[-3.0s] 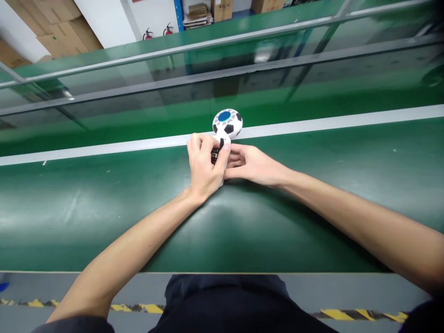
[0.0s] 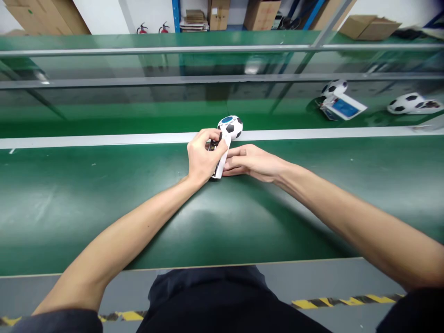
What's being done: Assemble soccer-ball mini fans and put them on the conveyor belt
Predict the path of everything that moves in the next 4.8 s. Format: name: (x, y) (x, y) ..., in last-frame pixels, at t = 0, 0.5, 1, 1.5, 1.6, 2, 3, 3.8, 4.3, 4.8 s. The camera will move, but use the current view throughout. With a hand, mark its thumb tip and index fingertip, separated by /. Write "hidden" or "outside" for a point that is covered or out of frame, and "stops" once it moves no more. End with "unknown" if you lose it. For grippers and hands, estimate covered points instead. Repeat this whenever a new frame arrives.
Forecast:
soccer-ball mini fan: (223, 147) (224, 146) (224, 150) (226, 145) (226, 146) (221, 145) (203, 142) (210, 144) (216, 147) (219, 146)
left hand: (224, 140)/(221, 144) (227, 140)/(224, 145) (227, 143)/(223, 145) (228, 141)/(224, 143) (232, 161)/(227, 139) (229, 142)/(227, 145) (199, 125)/(202, 136) (201, 138)/(206, 134) (203, 142)/(210, 142) (213, 143)/(215, 140)
right hand: (221, 166)/(217, 162) (220, 157)/(214, 149) (221, 156)/(215, 151) (222, 154)/(219, 150) (224, 153)/(222, 149) (228, 147)/(227, 125) (208, 133)/(215, 137) (206, 141)/(206, 131) (210, 141)/(208, 143) (219, 143)/(221, 139)

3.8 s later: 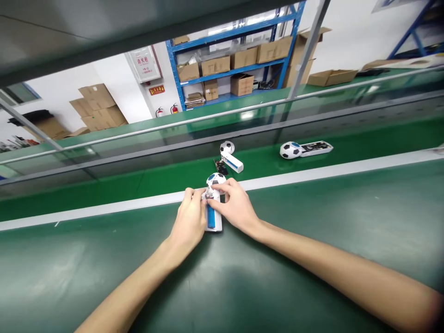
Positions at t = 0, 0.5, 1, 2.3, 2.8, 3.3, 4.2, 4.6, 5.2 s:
soccer-ball mini fan: (215, 202) (228, 207) (234, 212) (241, 212) (246, 218) (248, 219) (238, 164) (203, 162) (203, 162)
soccer-ball mini fan: (305, 149) (305, 149) (305, 149) (305, 149) (305, 149) (305, 149) (305, 149) (189, 158) (205, 199)
left hand: (205, 199)/(210, 193) (208, 202)/(215, 201) (217, 202)/(219, 198) (212, 202)/(215, 201) (211, 199)/(208, 200) (211, 196)/(206, 195) (180, 170)/(180, 169) (172, 163)/(172, 166) (185, 179)/(178, 188)
right hand: (211, 200)/(210, 190) (215, 199)/(214, 201) (223, 201)/(224, 197) (219, 202)/(215, 204) (219, 202)/(214, 203) (219, 201)/(214, 201) (236, 161)/(236, 157) (198, 169)/(193, 159) (220, 211)/(226, 207)

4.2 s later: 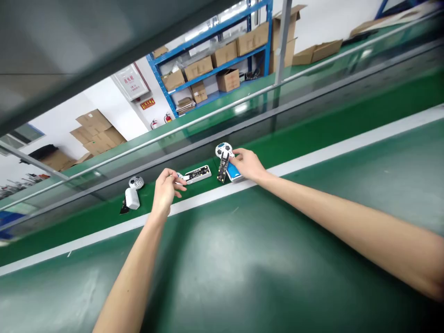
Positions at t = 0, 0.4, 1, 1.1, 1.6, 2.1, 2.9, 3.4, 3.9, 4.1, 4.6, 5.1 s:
soccer-ball mini fan: (228, 164) (192, 169) stops
soccer-ball mini fan: (191, 176) (182, 177) (211, 204) (223, 206) (218, 227) (217, 221) (222, 224) (224, 228) (213, 231) stops
left hand: (177, 179)/(177, 178) (169, 174)/(170, 176) (177, 189)/(174, 199) (184, 192)/(181, 202) (216, 223)/(215, 224) (228, 228)/(218, 209) (228, 218)/(225, 212) (227, 217)/(231, 214) (223, 219)/(227, 221) (227, 220)/(225, 217) (224, 219)/(226, 216) (225, 217)/(226, 218)
right hand: (231, 159)/(231, 155) (196, 174)/(190, 165) (223, 213)/(229, 207) (235, 221)/(235, 209) (224, 241)/(216, 215) (217, 194)/(216, 196) (228, 209)/(216, 208) (231, 210)/(222, 213) (222, 208)/(215, 213) (218, 208)/(213, 215) (207, 203)/(219, 212) (206, 199)/(218, 211)

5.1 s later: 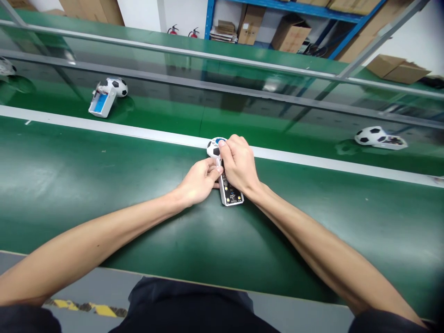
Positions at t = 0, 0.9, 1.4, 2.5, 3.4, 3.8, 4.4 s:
soccer-ball mini fan: (225, 172) (223, 171) (222, 168) (223, 161) (215, 161) (213, 164) (215, 165)
left hand: (228, 168)/(228, 170) (221, 167)/(231, 158) (219, 160)/(229, 154) (224, 172)/(227, 160) (218, 172)/(214, 159) (220, 181)/(214, 162) (220, 178)/(216, 162)
right hand: (222, 141)/(225, 159) (231, 166)/(226, 179) (228, 165)/(219, 168) (233, 177)/(219, 163) (223, 173)/(220, 164) (222, 178)/(211, 170) (227, 188)/(212, 173)

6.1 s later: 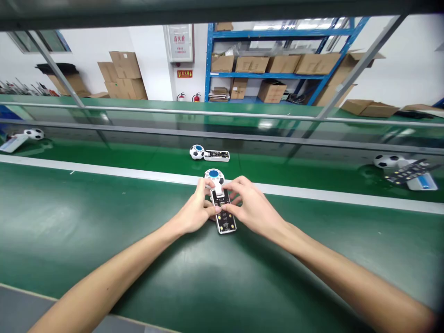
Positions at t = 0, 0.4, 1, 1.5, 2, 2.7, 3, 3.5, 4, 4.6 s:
soccer-ball mini fan: (220, 201) (219, 190) (230, 192) (241, 196) (251, 199) (251, 198) (245, 197) (242, 197) (237, 196) (237, 194)
left hand: (224, 208)/(213, 192) (219, 185)/(227, 189) (221, 184)/(227, 189) (236, 203)/(235, 194) (235, 197)/(236, 187) (233, 191)/(232, 180) (231, 189)/(228, 192) (228, 185)/(224, 187) (225, 186)/(221, 186) (225, 182)/(220, 183)
right hand: (224, 204)/(219, 192) (222, 202)/(227, 192) (230, 192)/(234, 189) (231, 187)/(231, 181) (241, 212)/(233, 187) (236, 192)/(232, 194) (235, 190)/(230, 189) (233, 187)/(228, 188) (231, 188)/(225, 187) (228, 185)/(222, 183)

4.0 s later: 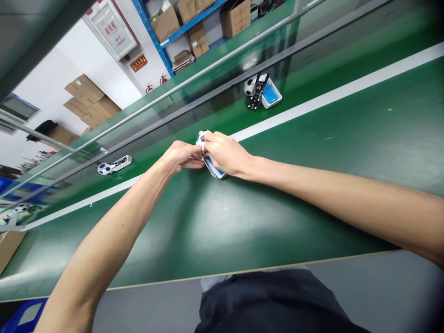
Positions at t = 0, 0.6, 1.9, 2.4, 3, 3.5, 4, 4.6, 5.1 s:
soccer-ball mini fan: (210, 155) (208, 154) (126, 153) stops
soccer-ball mini fan: (114, 166) (114, 166) (114, 166) (142, 148) (157, 138) (213, 163) (221, 170) stops
right hand: (211, 151)/(207, 154) (207, 150)/(203, 151) (182, 146)/(179, 137) unknown

